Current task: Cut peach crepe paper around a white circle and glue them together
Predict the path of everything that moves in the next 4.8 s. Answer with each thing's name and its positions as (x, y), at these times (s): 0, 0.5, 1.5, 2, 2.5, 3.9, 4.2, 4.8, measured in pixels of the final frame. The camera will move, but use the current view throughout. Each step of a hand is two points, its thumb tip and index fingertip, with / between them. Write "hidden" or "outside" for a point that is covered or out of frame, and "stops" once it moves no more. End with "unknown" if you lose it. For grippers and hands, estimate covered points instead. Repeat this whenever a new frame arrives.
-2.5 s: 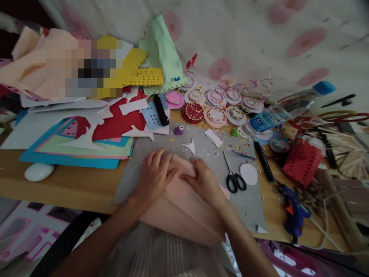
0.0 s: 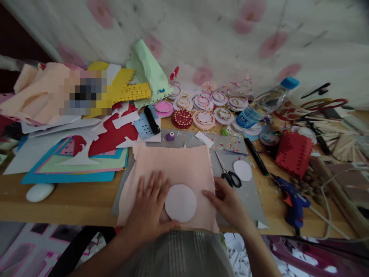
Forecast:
peach crepe paper sheet: (170, 181) (165, 182) (163, 178) (163, 178) (163, 178) (169, 172) stops
large white paper circle: (181, 203) (181, 203) (185, 198) (185, 201) (183, 201) (192, 194) (193, 194) (189, 195)
left hand: (178, 221)/(172, 179) (173, 224)/(164, 185) (182, 221)/(187, 181) (183, 222)/(185, 183) (180, 219)/(184, 184) (187, 210)/(191, 179) (182, 212)/(191, 193) (179, 213)/(188, 195)

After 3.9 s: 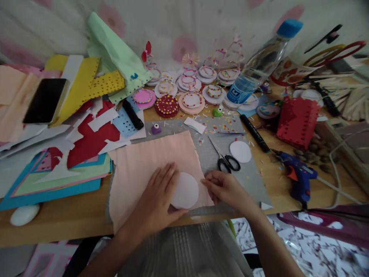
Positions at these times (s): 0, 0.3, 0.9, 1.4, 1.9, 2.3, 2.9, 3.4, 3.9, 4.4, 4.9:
peach crepe paper sheet: (159, 171) (157, 174) (155, 174) (147, 177) (148, 176) (149, 175) (149, 175) (149, 175) (151, 172) (151, 171) (152, 174)
large white paper circle: (184, 191) (185, 191) (178, 194) (167, 183) stops
left hand: (183, 207)/(184, 174) (179, 210)/(185, 189) (175, 211)/(182, 192) (176, 212)/(181, 188) (176, 208)/(179, 187) (174, 202)/(178, 184) (174, 202)/(178, 183) (181, 211)/(179, 185) (177, 197)/(178, 184) (174, 200)/(180, 183) (162, 213)/(171, 198)
right hand: (201, 180)/(206, 188) (201, 180)/(207, 188) (197, 184)/(201, 192) (190, 199)/(180, 199) (198, 209)/(190, 198) (201, 204)/(197, 205) (193, 199)/(187, 200) (188, 190)/(183, 194) (184, 201)/(181, 199) (184, 198)/(180, 201) (182, 195)/(177, 200)

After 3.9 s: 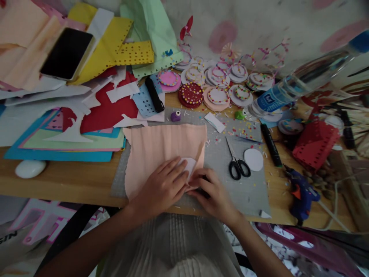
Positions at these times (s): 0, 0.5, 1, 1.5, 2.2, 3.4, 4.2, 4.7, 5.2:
peach crepe paper sheet: (164, 156) (165, 155) (164, 159) (165, 160) (172, 156) (170, 152) (173, 150) (168, 159) (163, 160)
left hand: (186, 186)/(190, 174) (183, 188)/(191, 174) (169, 197)/(180, 185) (164, 199)/(178, 188) (164, 182)/(173, 185) (160, 168)/(170, 168) (168, 166)/(180, 162) (136, 183)/(164, 174) (152, 194)/(159, 178)
right hand: (191, 191)/(189, 188) (192, 188)/(189, 190) (191, 185)/(186, 189) (191, 186)/(187, 189) (191, 186)/(187, 190) (190, 186)/(183, 190) (190, 185)/(183, 189) (202, 191)/(199, 186) (190, 197)/(181, 190)

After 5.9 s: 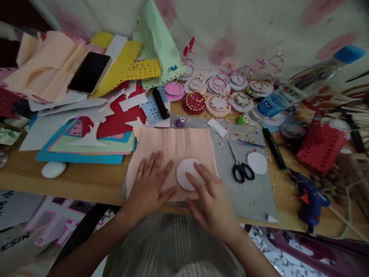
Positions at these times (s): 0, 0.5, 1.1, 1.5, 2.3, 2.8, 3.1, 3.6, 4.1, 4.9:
peach crepe paper sheet: (172, 162) (172, 162) (172, 162) (172, 162) (172, 162) (173, 166) (171, 166) (170, 166) (173, 167) (186, 178)
large white paper circle: (189, 174) (197, 176) (196, 177) (198, 178) (198, 178) (198, 178) (197, 178) (193, 164) (189, 168) (204, 170)
black-handled scissors: (239, 167) (239, 167) (239, 167) (239, 165) (245, 202) (179, 242) (227, 208) (204, 172) (227, 162) (245, 183)
left hand: (175, 187)/(174, 162) (161, 187)/(157, 159) (157, 187)/(154, 158) (190, 196)/(198, 171) (175, 196)/(183, 161) (158, 203)/(163, 195) (159, 202)/(169, 196) (162, 204)/(171, 198) (170, 201)/(176, 191) (205, 189)/(207, 159)
right hand: (193, 195)/(189, 174) (191, 191)/(190, 168) (204, 191)/(200, 173) (243, 174)/(245, 171) (244, 224)/(226, 211) (173, 257)/(172, 259) (203, 217)/(199, 198) (193, 183)/(189, 162) (215, 166)/(208, 164) (232, 182)/(239, 186)

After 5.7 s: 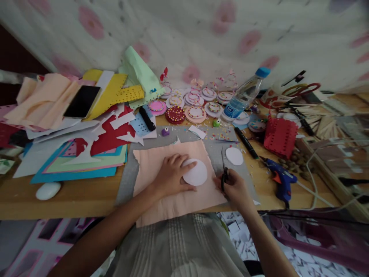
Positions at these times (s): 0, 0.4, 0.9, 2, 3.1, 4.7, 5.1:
peach crepe paper sheet: (176, 183) (176, 180) (174, 180) (173, 181) (174, 182) (167, 181) (168, 181)
large white paper circle: (195, 172) (186, 175) stops
black-handled scissors: (224, 172) (219, 234) (193, 259) hidden (182, 243) (175, 225) (175, 224)
left hand: (197, 192)/(197, 163) (168, 224)/(171, 197) (162, 217)/(169, 211) (162, 229)/(171, 217) (162, 231)/(170, 220) (154, 229)/(168, 215) (155, 231)/(167, 220)
right hand: (212, 177)/(224, 179) (219, 244)/(210, 242) (191, 267)/(185, 265) unknown

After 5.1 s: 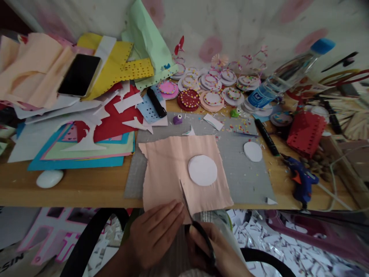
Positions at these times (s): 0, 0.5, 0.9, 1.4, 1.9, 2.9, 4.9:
peach crepe paper sheet: (184, 175) (184, 175) (185, 174) (186, 173) (187, 176) (187, 176) (194, 180)
black-handled scissors: (194, 223) (191, 208) (189, 206) (187, 197) (186, 190) (186, 181) (242, 160)
left hand: (172, 229)/(183, 217) (174, 232)/(185, 220) (174, 231)/(185, 218) (179, 233)/(187, 221) (179, 237)/(189, 222) (180, 246)/(192, 228) unknown
right hand: (191, 224)/(193, 247) (189, 208)/(186, 224) (184, 207)/(186, 224) (181, 198)/(184, 214) (179, 197)/(183, 209) (180, 183)/(177, 195) (246, 166)/(243, 161)

